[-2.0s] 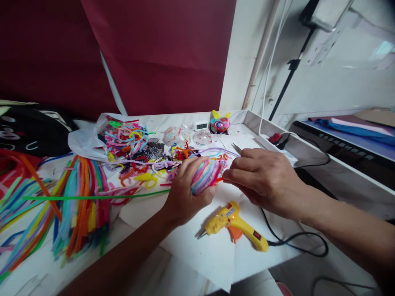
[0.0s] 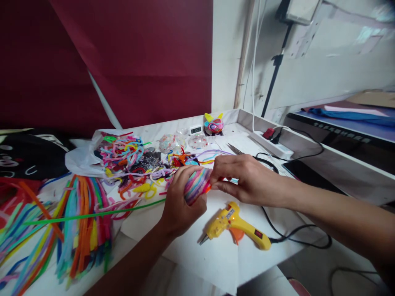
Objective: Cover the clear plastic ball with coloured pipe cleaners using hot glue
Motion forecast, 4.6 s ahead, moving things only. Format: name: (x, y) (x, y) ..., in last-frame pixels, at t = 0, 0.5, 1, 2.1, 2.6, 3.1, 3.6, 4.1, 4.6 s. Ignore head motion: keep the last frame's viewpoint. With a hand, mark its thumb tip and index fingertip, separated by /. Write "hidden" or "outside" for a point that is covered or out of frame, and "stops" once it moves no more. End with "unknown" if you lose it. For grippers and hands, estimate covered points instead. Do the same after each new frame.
left hand: (202, 193)/(203, 171) (200, 194)/(203, 171) (201, 195)/(205, 172) (203, 198)/(207, 171) (203, 198)/(203, 168) (200, 199)/(202, 168) (207, 212)/(206, 171) (203, 203)/(206, 169) (205, 210)/(208, 173)
right hand: (215, 184)/(213, 188) (217, 181)/(213, 180) (216, 182)/(215, 179) (218, 182)/(219, 172) (218, 177)/(216, 164) (222, 177)/(216, 163) (224, 182)/(221, 167) (220, 180)/(221, 170) (221, 180)/(216, 166)

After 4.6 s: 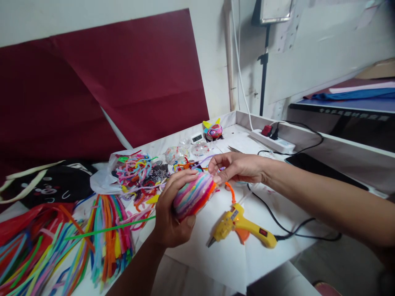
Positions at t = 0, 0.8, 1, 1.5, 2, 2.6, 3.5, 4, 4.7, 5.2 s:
plastic ball covered with coloured pipe cleaners: (194, 194) (197, 182) (200, 179) (201, 177) (202, 176) (203, 172) (201, 172) stops
left hand: (199, 213)/(199, 181) (196, 204)/(195, 173) (195, 197)/(195, 169) (195, 193)/(196, 168) (195, 194)/(196, 168) (196, 182)/(195, 165) (196, 182)/(194, 166) (193, 181)/(191, 163) (193, 185)/(190, 164) (182, 175)/(188, 162)
right hand: (214, 185)/(211, 173) (216, 177)/(203, 179) (218, 176)/(205, 175) (216, 172)/(207, 173) (217, 170)/(210, 172) (216, 167)/(210, 169) (213, 169)/(206, 168) (211, 169)/(206, 166) (212, 174)/(204, 164) (212, 167)/(203, 165)

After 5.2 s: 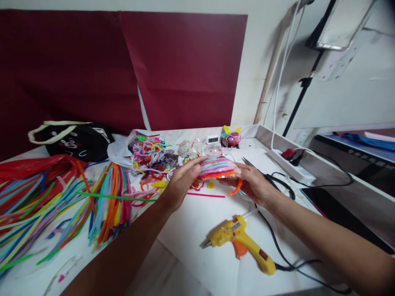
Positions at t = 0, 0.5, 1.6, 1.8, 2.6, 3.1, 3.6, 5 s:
plastic ball covered with coloured pipe cleaners: (217, 169) (216, 167) (208, 143) (206, 144) (211, 146) (212, 147) (210, 146) (202, 144)
left hand: (202, 168)/(208, 158) (204, 170)/(204, 156) (213, 147)/(212, 151) (208, 144)/(204, 153) (211, 149)/(211, 158) (214, 150)/(216, 156) (217, 151)/(214, 158) (209, 149)/(199, 153)
right hand: (232, 170)/(221, 166) (229, 169)/(221, 166) (219, 156)/(224, 146) (221, 159)/(225, 162) (223, 162)/(224, 173) (222, 164)/(227, 170) (220, 164)/(226, 169) (247, 224)/(246, 220)

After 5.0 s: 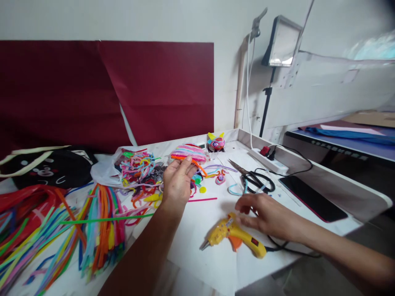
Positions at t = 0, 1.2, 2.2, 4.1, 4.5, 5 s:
plastic ball covered with coloured pipe cleaners: (189, 154) (183, 153) (194, 155) stops
yellow hot glue gun: (230, 229) (251, 162) (240, 176) hidden (239, 182) (239, 180)
left hand: (196, 158)/(188, 162) (187, 156)/(180, 161) (197, 158)/(194, 159) (200, 159)/(197, 159) (203, 160)/(199, 159) (201, 159)/(196, 160)
right hand: (238, 219)/(238, 216) (256, 185)/(259, 175) (234, 187)/(237, 176) unknown

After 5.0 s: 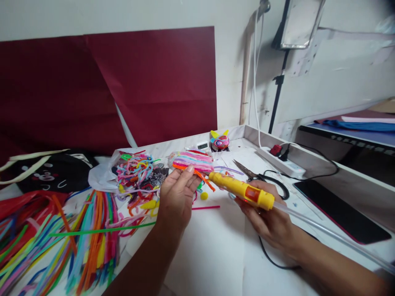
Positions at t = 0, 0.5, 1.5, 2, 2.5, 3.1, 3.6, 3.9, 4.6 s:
left hand: (197, 166)/(192, 167) (194, 165)/(186, 168) (196, 166)/(192, 165) (191, 166)/(184, 168) (185, 165)/(181, 166) (190, 166)/(183, 170) (202, 169)/(196, 170) (203, 170)/(198, 170) (200, 169)/(192, 171)

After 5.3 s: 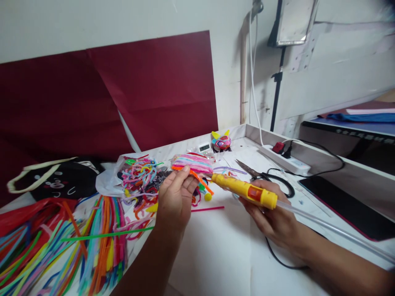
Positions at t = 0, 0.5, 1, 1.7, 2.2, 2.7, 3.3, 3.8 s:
plastic ball covered with coloured pipe cleaners: (192, 164) (190, 164) (188, 163) (182, 162) (187, 165) (193, 167) (196, 166) (192, 164)
yellow hot glue gun: (248, 191) (247, 189) (248, 183) (240, 232) (237, 241) stops
left hand: (191, 167)/(185, 169) (184, 167)/(180, 167) (178, 167)/(174, 166) (177, 165)/(172, 167) (192, 168)/(185, 173) (197, 170)/(193, 173) (199, 171)/(193, 174) (190, 169)/(189, 170)
right hand: (247, 202)/(246, 186) (246, 201)/(244, 185) (245, 197)/(245, 188) (253, 252)/(246, 238) (204, 197)/(209, 190) (213, 180)/(218, 184) (212, 179)/(221, 185) (205, 175)/(218, 181)

